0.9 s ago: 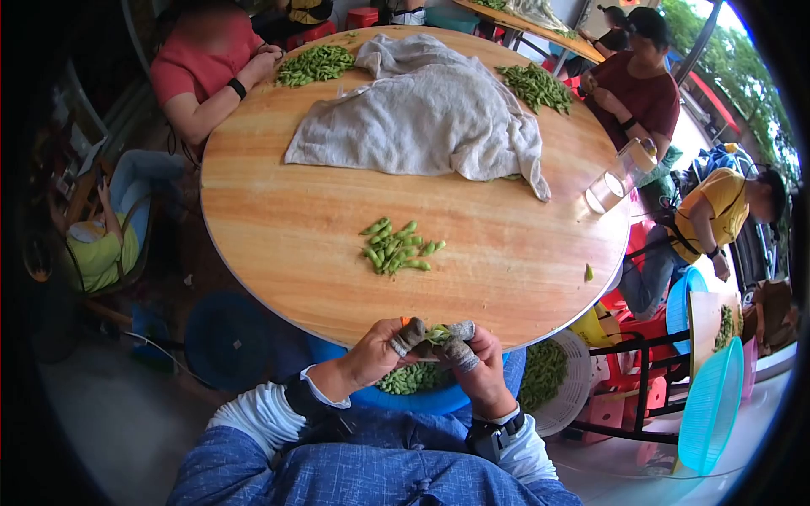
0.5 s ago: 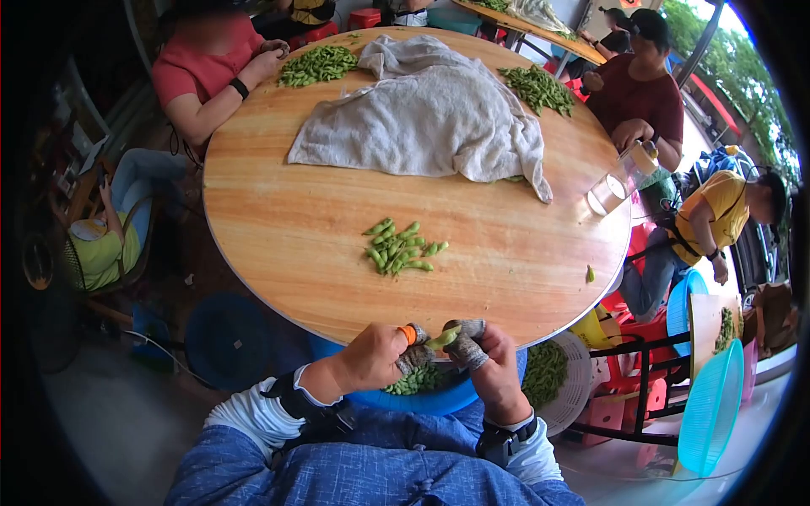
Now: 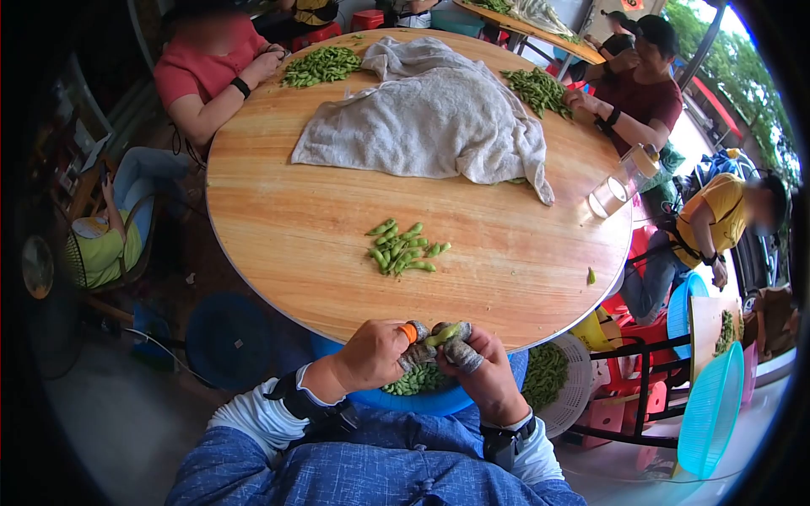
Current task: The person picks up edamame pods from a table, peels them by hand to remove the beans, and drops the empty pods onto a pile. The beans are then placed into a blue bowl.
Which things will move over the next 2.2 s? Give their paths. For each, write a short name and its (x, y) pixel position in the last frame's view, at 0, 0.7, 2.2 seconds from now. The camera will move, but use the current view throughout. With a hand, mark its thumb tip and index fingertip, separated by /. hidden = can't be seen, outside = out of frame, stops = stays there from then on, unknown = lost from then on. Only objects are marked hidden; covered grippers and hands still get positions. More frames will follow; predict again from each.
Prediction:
green edamame pod: (443, 335) (422, 349) (435, 344)
left hand: (415, 354)/(422, 337) (419, 333)/(430, 340) (425, 346)/(432, 334)
right hand: (453, 341)/(438, 334) (445, 358)/(438, 342) (439, 357)/(437, 342)

